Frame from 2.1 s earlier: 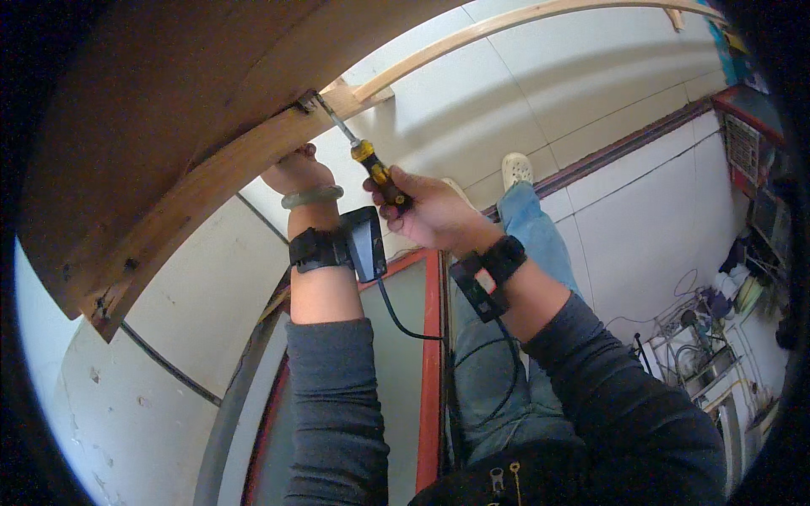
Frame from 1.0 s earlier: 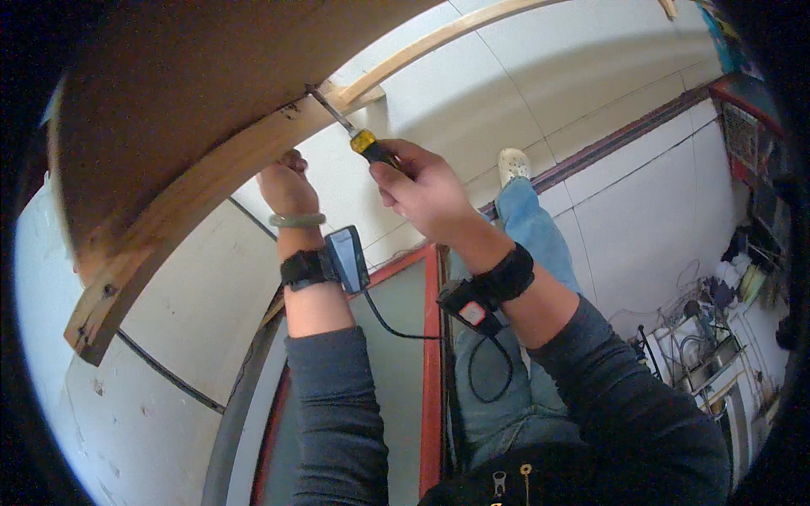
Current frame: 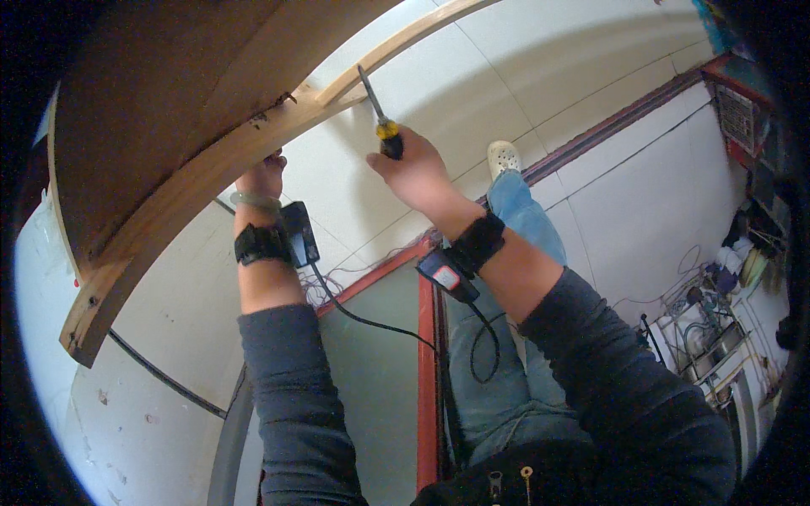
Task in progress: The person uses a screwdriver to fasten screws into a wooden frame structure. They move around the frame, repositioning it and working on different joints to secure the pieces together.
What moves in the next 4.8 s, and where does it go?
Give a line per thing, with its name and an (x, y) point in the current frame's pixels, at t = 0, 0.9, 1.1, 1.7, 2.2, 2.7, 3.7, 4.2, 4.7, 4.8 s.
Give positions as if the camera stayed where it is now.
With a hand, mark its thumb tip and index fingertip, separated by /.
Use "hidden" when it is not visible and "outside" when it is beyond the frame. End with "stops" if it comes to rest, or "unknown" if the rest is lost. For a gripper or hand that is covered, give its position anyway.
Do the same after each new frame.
yellow and black screwdriver: (386, 129) (330, 167) (323, 161) (325, 157) (327, 151) (340, 132) (381, 157) (323, 94) (388, 108) (368, 142)
left hand: (259, 133)/(263, 133) (229, 138)/(243, 127) (236, 139)/(247, 124) (235, 137)/(246, 124) (231, 138)/(246, 126) (244, 132)/(253, 125) (237, 136)/(253, 126) (249, 129)/(260, 124) stops
right hand: (373, 159)/(385, 145) (340, 186)/(348, 175) (332, 178)/(337, 172) (335, 173)/(337, 171) (339, 166)/(347, 175) (349, 150)/(348, 128) (350, 181)/(363, 168) (297, 108)/(305, 96) (366, 145)/(376, 112) (383, 175)/(385, 138)

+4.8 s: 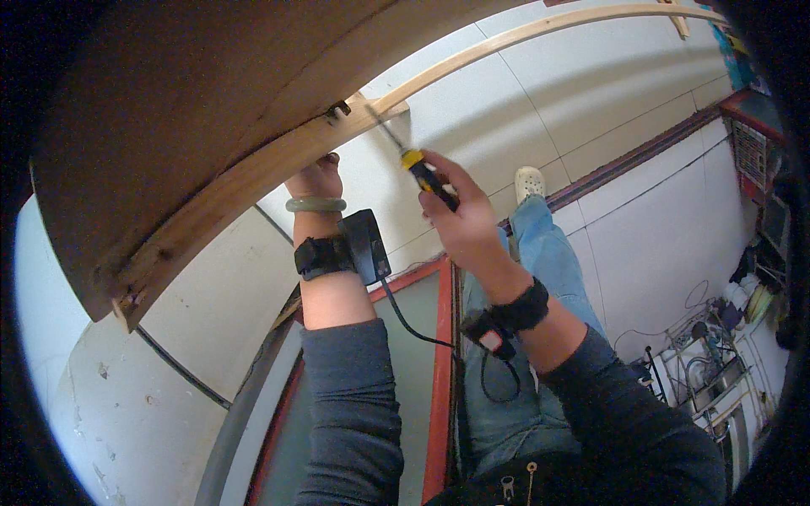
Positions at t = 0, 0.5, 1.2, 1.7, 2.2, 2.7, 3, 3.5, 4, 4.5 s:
yellow and black screwdriver: (413, 161) (390, 170) (384, 165) (380, 167) (382, 161) (373, 170) (385, 159) (378, 166) (369, 175) (372, 171)
right hand: (425, 194)/(429, 159) (414, 212)/(421, 194) (413, 200)/(414, 198) (418, 191)/(398, 203) (404, 190)/(421, 184) (414, 181)/(387, 203) (408, 184)/(415, 181) (413, 184)/(401, 190) (405, 188)/(389, 204) (401, 177)/(389, 212)

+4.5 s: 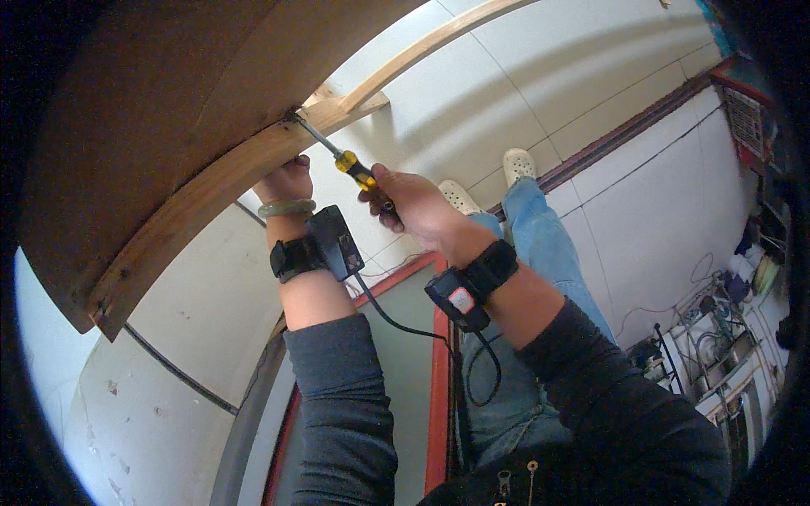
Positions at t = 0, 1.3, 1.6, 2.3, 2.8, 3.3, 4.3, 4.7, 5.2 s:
yellow and black screwdriver: (347, 162) (353, 138) (356, 112) (336, 102) (348, 113) (334, 137) (361, 128) (439, 156) (472, 212)
small metal corner bracket: (292, 114) (292, 114) (292, 114) (292, 114) (292, 114) (294, 107) (331, 91) (421, 115) hidden
left hand: (256, 139)/(271, 134) (273, 138)/(274, 127) (253, 136)/(272, 128) (270, 131)/(281, 122) (280, 132)/(285, 124) (270, 128)/(281, 120) (277, 131)/(286, 125) (310, 147)/(304, 130) (406, 201)/(427, 213)
right hand: (375, 165)/(368, 201) (344, 141)/(357, 142) (323, 123)/(340, 110) (318, 107)/(328, 101) (324, 114)/(330, 111) (297, 102)/(308, 113) (338, 90)/(332, 99) (429, 116)/(421, 125) (453, 224)/(456, 227)

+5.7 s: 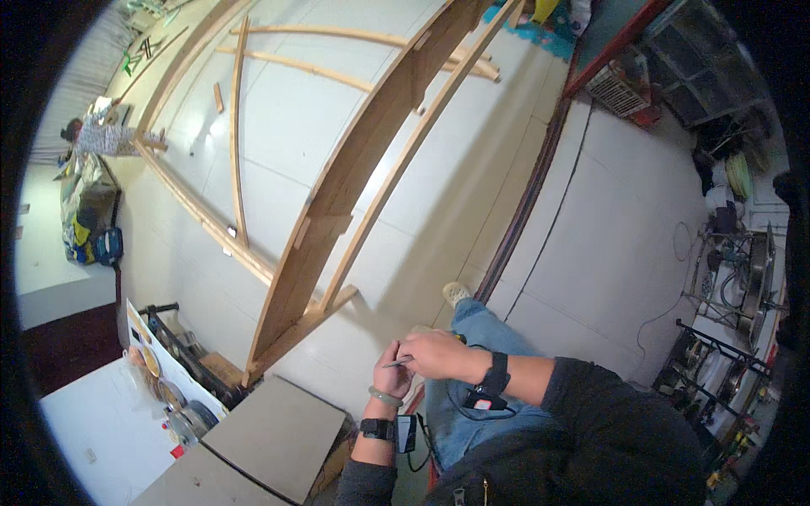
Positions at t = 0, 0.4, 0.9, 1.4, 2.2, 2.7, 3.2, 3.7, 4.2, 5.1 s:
yellow and black screwdriver: (413, 359) (551, 276) (452, 225) (246, 376) (247, 367) (251, 401) (468, 378) (588, 408) (626, 336) (750, 100)
left hand: (393, 342)/(406, 342) (324, 391)/(340, 404) (284, 445)/(289, 444) (229, 414)/(230, 412) (225, 432)/(227, 429) (225, 389)/(219, 385) (241, 385)/(234, 369) (335, 279)/(319, 224) (402, 167)/(407, 136) (412, 87)/(385, 61)
right hand: (412, 360)/(408, 357) (543, 289)/(547, 276) (438, 245)/(436, 225) (246, 376)/(255, 367) (250, 362)/(259, 357) (252, 403)/(253, 389) (467, 392)/(470, 374) (575, 414)/(582, 406) (620, 343)/(625, 336) (742, 84)/(736, 84)

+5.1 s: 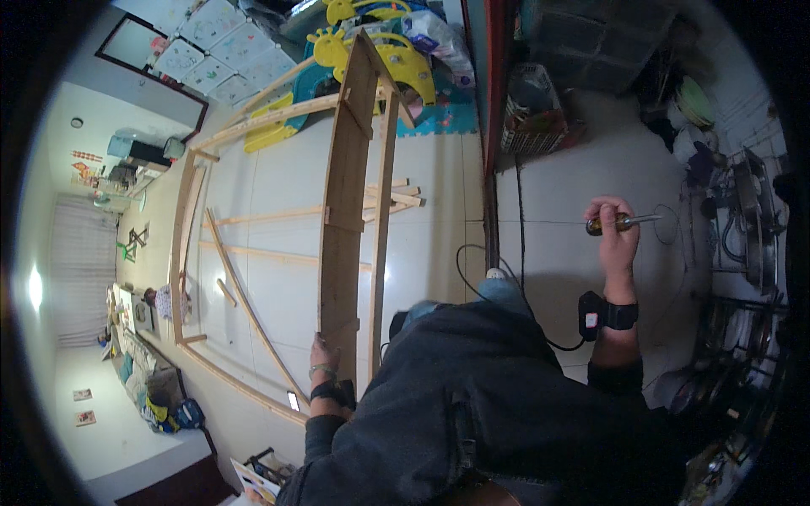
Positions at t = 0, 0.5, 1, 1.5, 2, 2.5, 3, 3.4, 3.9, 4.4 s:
yellow and black screwdriver: (621, 221) (599, 180) (484, 130) (413, 86) (397, 65) (387, 58) (371, 65) (378, 60) (367, 63) (378, 51)
left hand: (339, 349)/(317, 333) (324, 301)/(320, 299) (307, 297)/(309, 301) (306, 290)/(303, 291) (336, 253)/(332, 257) (310, 260)/(309, 255) (354, 59)/(349, 52) (358, 53)/(357, 48) stops
right hand: (604, 205)/(596, 207) (582, 166)/(577, 171) (465, 136)/(471, 134) (402, 92)/(409, 91) (394, 67)/(398, 66) (386, 58)/(381, 64) (372, 65)/(371, 70) (378, 63)/(380, 66) (371, 65)/(371, 69) (385, 55)/(386, 51)

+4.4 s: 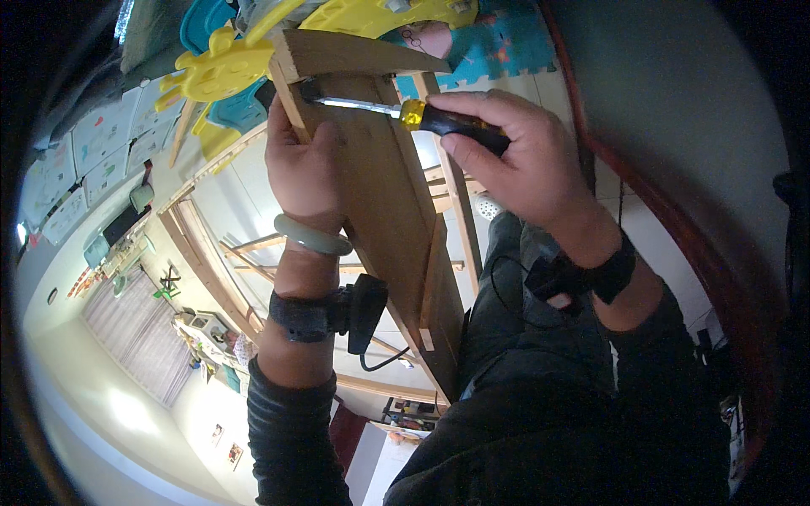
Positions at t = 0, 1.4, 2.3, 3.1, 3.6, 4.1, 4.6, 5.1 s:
yellow and black screwdriver: (413, 115) (404, 47) (421, 64) (414, 36) (416, 41) (426, 63) (422, 56) (414, 50)
left hand: (328, 121)/(307, 87) (338, 138)/(303, 97) (343, 132)/(308, 94) (340, 96)/(316, 84) (353, 97)/(316, 84) (351, 94)/(319, 88) (346, 90)/(319, 89) (359, 104)/(297, 98)
right hand: (455, 144)/(444, 105) outside/(446, 18) (475, 5)/(461, 48) outside outside/(487, 17) (484, 16)/(481, 46) (456, 21)/(473, 43) (455, 36)/(445, 14)

